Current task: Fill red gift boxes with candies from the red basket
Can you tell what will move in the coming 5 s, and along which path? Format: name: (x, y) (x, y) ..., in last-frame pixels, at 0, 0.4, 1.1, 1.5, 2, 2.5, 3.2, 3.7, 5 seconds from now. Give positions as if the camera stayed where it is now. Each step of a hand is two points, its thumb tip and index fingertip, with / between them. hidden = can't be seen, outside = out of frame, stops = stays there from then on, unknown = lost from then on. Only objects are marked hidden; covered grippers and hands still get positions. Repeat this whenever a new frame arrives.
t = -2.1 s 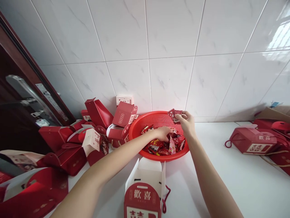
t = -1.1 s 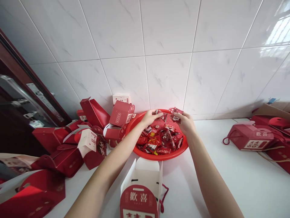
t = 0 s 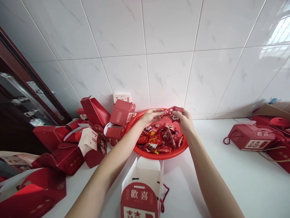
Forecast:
left hand: (166, 114)/(164, 111) (165, 117)/(164, 110) (169, 119)/(167, 116) (169, 115)/(167, 114) (169, 122)/(167, 117) (169, 122)/(166, 119) (168, 122)/(170, 117) (153, 144)/(160, 135) (149, 143)/(153, 144)

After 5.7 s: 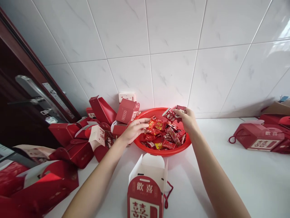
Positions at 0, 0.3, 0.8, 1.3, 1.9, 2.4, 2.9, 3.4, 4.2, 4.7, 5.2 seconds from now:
red gift box with rope handles: (147, 188) (147, 188) (147, 188) (151, 215) outside outside outside outside outside outside outside
bunch of red wrapped candies: (175, 113) (167, 119) (156, 148) (146, 181) (144, 196) (139, 209) (137, 216) outside outside outside outside
small orange-red wrapped candy: (149, 126) (134, 130) (130, 171) hidden hidden hidden hidden hidden hidden hidden hidden
left hand: (149, 125)/(151, 121) (133, 127)/(135, 126) (144, 180)/(137, 186) outside/(127, 214) outside outside outside/(123, 217) outside/(135, 207) outside outside outside/(155, 214)
right hand: (173, 109)/(175, 110) (164, 114)/(166, 114) (150, 148)/(155, 144) (152, 183)/(152, 191) (151, 195)/(148, 205) (146, 202)/(144, 212) (147, 207)/outside (151, 194)/(156, 207) outside outside outside

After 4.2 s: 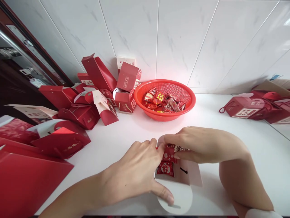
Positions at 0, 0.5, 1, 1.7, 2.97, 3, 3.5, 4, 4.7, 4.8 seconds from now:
red gift box with rope handles: (173, 171) (173, 164) (173, 165) (172, 163) (172, 162) (172, 162) (174, 162) (174, 160) (174, 156) (173, 156)
bunch of red wrapped candies: (169, 157) (170, 155) (168, 161) (166, 163) (169, 159) (170, 159) (170, 160) (175, 158) stops
small orange-red wrapped candy: hidden hidden hidden hidden hidden hidden (157, 143) (164, 139) (182, 152) (178, 155)
left hand: (177, 204)/(159, 160) (177, 189)/(159, 153) (174, 191)/(161, 151) (175, 188)/(161, 153) (174, 185)/(160, 155) (174, 185)/(160, 155) (176, 183)/(160, 154) (175, 161)/(172, 122) (164, 145)/(169, 128) (162, 145)/(166, 137)
right hand: (176, 153)/(171, 153) (181, 150)/(169, 153) (174, 162)/(177, 170) (174, 164)/(173, 167) (174, 151)/(176, 157) (174, 152)/(176, 158) (173, 153)/(175, 160) (172, 141)/(172, 147) (189, 142)/(189, 148) (184, 144)/(180, 149)

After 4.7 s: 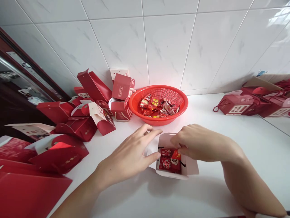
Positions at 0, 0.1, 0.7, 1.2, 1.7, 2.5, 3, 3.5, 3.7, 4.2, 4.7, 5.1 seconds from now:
red gift box with rope handles: (171, 160) (171, 160) (170, 160) (167, 157) (167, 154) (167, 151) (166, 145) stops
small orange-red wrapped candy: (176, 155) (173, 159) (162, 151) (162, 151) (162, 151) hidden hidden hidden hidden hidden hidden hidden
left hand: (158, 150)/(163, 133) (156, 151)/(161, 142) (156, 151)/(159, 147) (154, 141)/(151, 153) (155, 140)/(156, 142) (170, 175)/(168, 145) (165, 144)/(160, 120) (164, 145)/(163, 137) (165, 144)/(164, 137) (165, 144)/(162, 138) (166, 145)/(167, 134) (157, 136)/(157, 130)
right hand: (183, 144)/(183, 151) (179, 147)/(176, 152) (171, 141)/(181, 150) (186, 143)/(213, 153) (177, 139)/(183, 148) (173, 144)/(167, 144) (179, 137)/(177, 126) (171, 145)/(168, 135) (171, 145)/(168, 135) (177, 133)/(175, 130) (186, 133)/(183, 127) (175, 142)/(171, 139)

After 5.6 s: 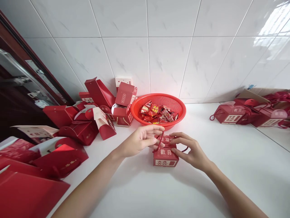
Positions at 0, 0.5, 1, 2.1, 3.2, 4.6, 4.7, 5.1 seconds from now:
red gift box with rope handles: (165, 152) (165, 153) (164, 153) (170, 152) (207, 113) (212, 113) stops
left hand: (162, 140)/(166, 131) (162, 147)/(168, 137) (163, 146)/(168, 137) (165, 143)/(166, 134) (170, 158)/(170, 156) (170, 159)/(171, 157) (170, 158)/(171, 157) (162, 146)/(163, 142)
right hand: (173, 147)/(169, 146) (173, 148)/(168, 145) (173, 144)/(168, 142) (171, 130)/(169, 122) (210, 101)/(211, 96) (201, 108)/(203, 108) (196, 114)/(197, 115) (156, 211)/(168, 215)

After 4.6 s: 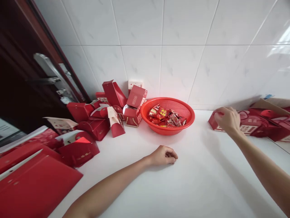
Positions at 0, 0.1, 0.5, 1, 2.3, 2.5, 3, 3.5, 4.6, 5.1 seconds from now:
cream and red gift box with cartoon couple: (116, 122) (116, 122) (116, 122) (116, 122) (170, 144) (167, 146) (163, 147) (164, 148) (165, 155) (171, 159)
left hand: (176, 162)/(177, 161) (176, 162)/(177, 161) (168, 149)/(170, 145) (105, 115)/(113, 107) (175, 126)/(175, 124) (173, 129)/(173, 124) (170, 131)/(171, 128) (171, 134)/(170, 134) (153, 148)/(171, 135) (172, 152)/(182, 155)
right hand: (210, 114)/(212, 115) (205, 120)/(206, 121) (160, 212)/outside (162, 210)/outside (181, 155)/(184, 163) (177, 156)/(179, 163) (175, 155)/(177, 162) (186, 145)/(183, 138) (183, 142)/(183, 149) (176, 116)/(177, 118)

